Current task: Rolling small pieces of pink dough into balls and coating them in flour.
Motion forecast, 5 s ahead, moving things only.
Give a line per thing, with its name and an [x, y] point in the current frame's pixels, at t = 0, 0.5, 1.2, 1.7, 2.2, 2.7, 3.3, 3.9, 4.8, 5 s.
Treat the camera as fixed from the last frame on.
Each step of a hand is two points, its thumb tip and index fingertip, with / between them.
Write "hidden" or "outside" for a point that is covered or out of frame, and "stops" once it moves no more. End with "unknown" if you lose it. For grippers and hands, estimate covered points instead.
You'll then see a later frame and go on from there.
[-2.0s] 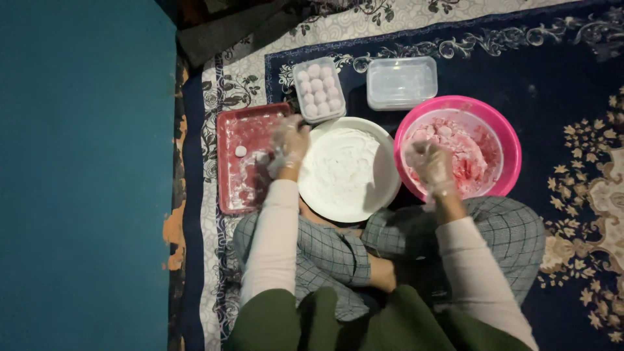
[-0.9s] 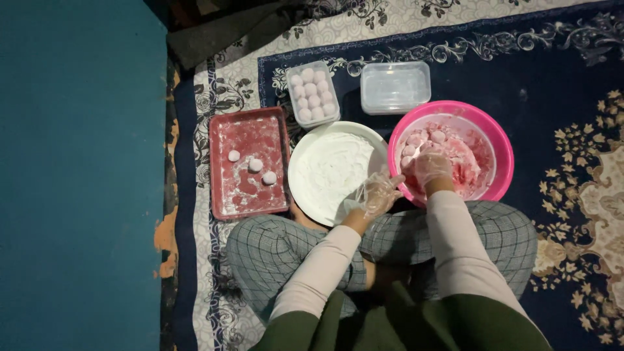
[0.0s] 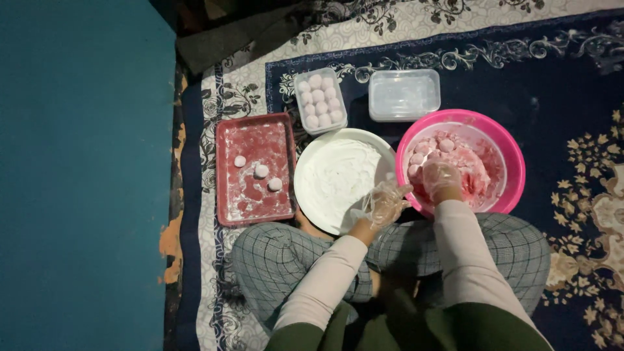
piece of pink dough: hidden hidden hidden hidden hidden hidden hidden hidden [422, 181] [398, 184]
left hand: [403, 200]/[402, 187] [402, 196]/[392, 187] [417, 204]/[413, 188] [409, 202]/[407, 188] [415, 209]/[409, 185] [413, 210]/[407, 184] [414, 207]/[408, 181] [413, 211]/[406, 186] [399, 178]/[406, 160] [408, 190]/[409, 169]
right hand: [428, 172]/[431, 159] [440, 161]/[439, 162] [431, 187]/[437, 180] [432, 173]/[434, 162] [429, 177]/[438, 164] [412, 187]/[429, 160] [420, 176]/[436, 179] [408, 178]/[422, 191] [420, 189]/[419, 171] [397, 195]/[405, 176]

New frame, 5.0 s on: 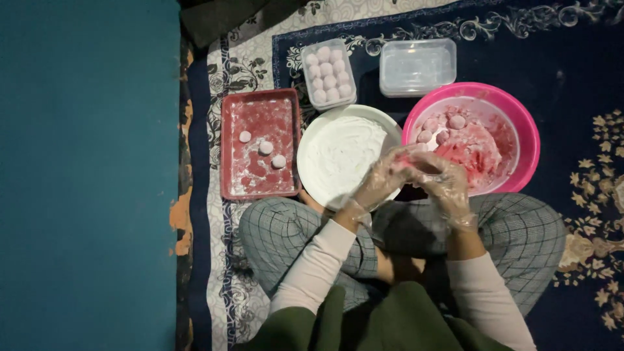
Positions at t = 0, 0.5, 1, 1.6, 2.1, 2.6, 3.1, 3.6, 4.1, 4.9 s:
piece of pink dough: [406, 160] [368, 169] [366, 169] [369, 170] [381, 168] [380, 171] [375, 178] [376, 174] [374, 167] [384, 173]
left hand: [416, 167]/[417, 145] [372, 160]/[380, 160] [367, 160]/[372, 154] [348, 147]/[375, 143] [396, 178]/[393, 164] [396, 179]/[390, 171] [394, 182]/[385, 176] [389, 175]/[382, 170] [366, 158]/[372, 155] [382, 173]/[385, 166]
right hand: [404, 171]/[413, 153] [411, 169]/[411, 160] [400, 168]/[399, 161] [390, 180]/[397, 172] [384, 185]/[388, 168] [387, 179]/[390, 177] [387, 189]/[391, 179] [390, 191]/[391, 189] [436, 172]/[436, 167] [475, 164]/[467, 153]

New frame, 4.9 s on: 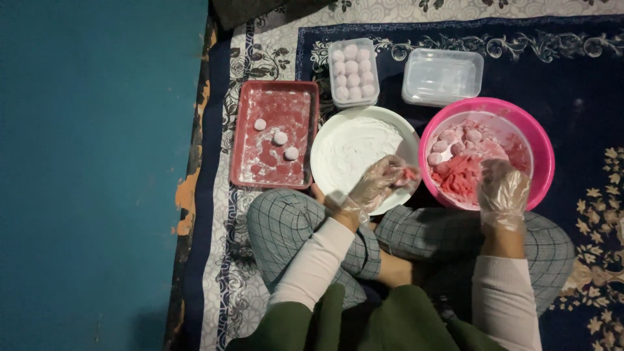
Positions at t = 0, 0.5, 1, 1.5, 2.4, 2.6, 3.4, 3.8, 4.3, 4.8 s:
piece of pink dough: [406, 175] [389, 171] [392, 177] [377, 172] [408, 175] [411, 169] [403, 170] [398, 167] [407, 177] [416, 174]
left hand: [403, 174]/[407, 168] [399, 175]/[403, 169] [395, 168]/[399, 167] [364, 148]/[384, 159] [385, 153]/[419, 163] [388, 156]/[406, 149] [404, 176]/[404, 165] [401, 173]/[397, 163] [403, 183]/[405, 180] [407, 180]/[410, 181]
right hand: [492, 178]/[484, 167] [475, 170]/[481, 164] [468, 168]/[473, 165] [455, 156]/[456, 155] [404, 175]/[406, 156] [425, 165]/[425, 149] [414, 168]/[404, 155] [396, 170]/[400, 155] [414, 166]/[411, 167] [424, 149]/[424, 159]

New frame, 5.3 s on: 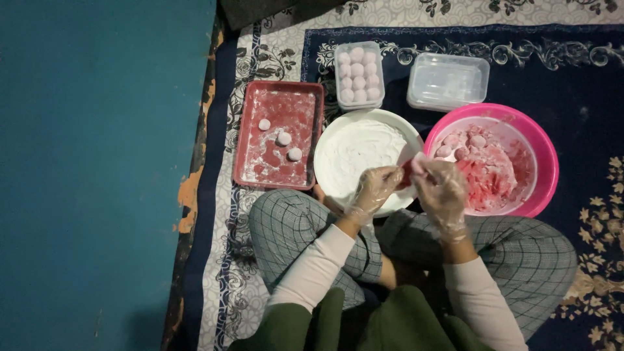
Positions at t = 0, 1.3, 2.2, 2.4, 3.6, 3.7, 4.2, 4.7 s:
piece of pink dough: [409, 171] [412, 184] [425, 180] [417, 171] [404, 169] [406, 171] [410, 183] [413, 185]
left hand: [411, 170]/[411, 174] [407, 180]/[391, 175] [412, 200]/[412, 194] [396, 177]/[410, 182] [399, 173]/[405, 165] [403, 175]/[406, 165] [408, 185]/[407, 174] [427, 192]/[415, 185]
right hand: [409, 170]/[419, 161] [416, 173]/[409, 183] [436, 166]/[432, 161] [424, 165]/[428, 162] [406, 168]/[399, 178] [409, 170]/[398, 178] [409, 178]/[408, 177] [416, 167]/[417, 172]

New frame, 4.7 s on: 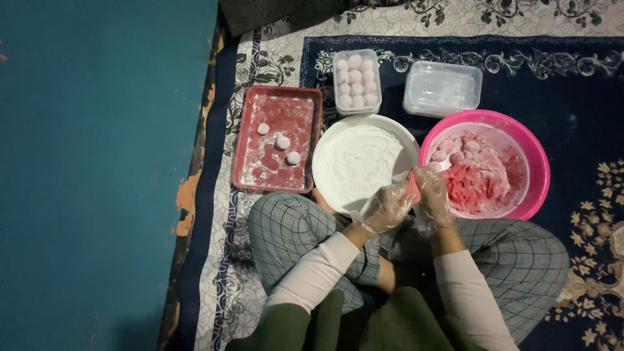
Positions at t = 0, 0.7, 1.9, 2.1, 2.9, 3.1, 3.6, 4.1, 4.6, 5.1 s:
piece of pink dough: [412, 187] [409, 172] [403, 169] [402, 173] [408, 185] [413, 184] [409, 172] [397, 178] [403, 177] [408, 185]
left hand: [426, 194]/[415, 187] [400, 173]/[400, 192] [402, 172]/[396, 155] [403, 173]/[397, 158] [411, 192]/[408, 184] [412, 196]/[410, 188] [395, 174]/[396, 196] [394, 166]/[401, 187] [401, 183]/[400, 175] [407, 190]/[407, 189]
right hand: [415, 170]/[416, 175] [406, 166]/[414, 167] [418, 169]/[408, 165] [420, 186]/[415, 170] [408, 170]/[406, 174] [413, 165]/[406, 173] [404, 177]/[408, 166] [406, 187]/[401, 171] [399, 178]/[400, 174] [412, 175]/[408, 178]

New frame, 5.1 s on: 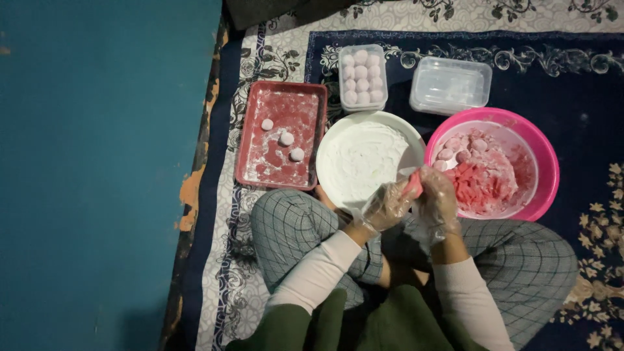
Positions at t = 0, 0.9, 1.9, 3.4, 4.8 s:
left hand: [412, 190]/[412, 189] [406, 169]/[417, 191] [415, 184]/[418, 189] [406, 171]/[412, 207] [427, 190]/[423, 186]
right hand: [417, 174]/[413, 177] [405, 169]/[415, 159] [415, 171]/[407, 175] [430, 166]/[431, 167] [420, 181]/[417, 179]

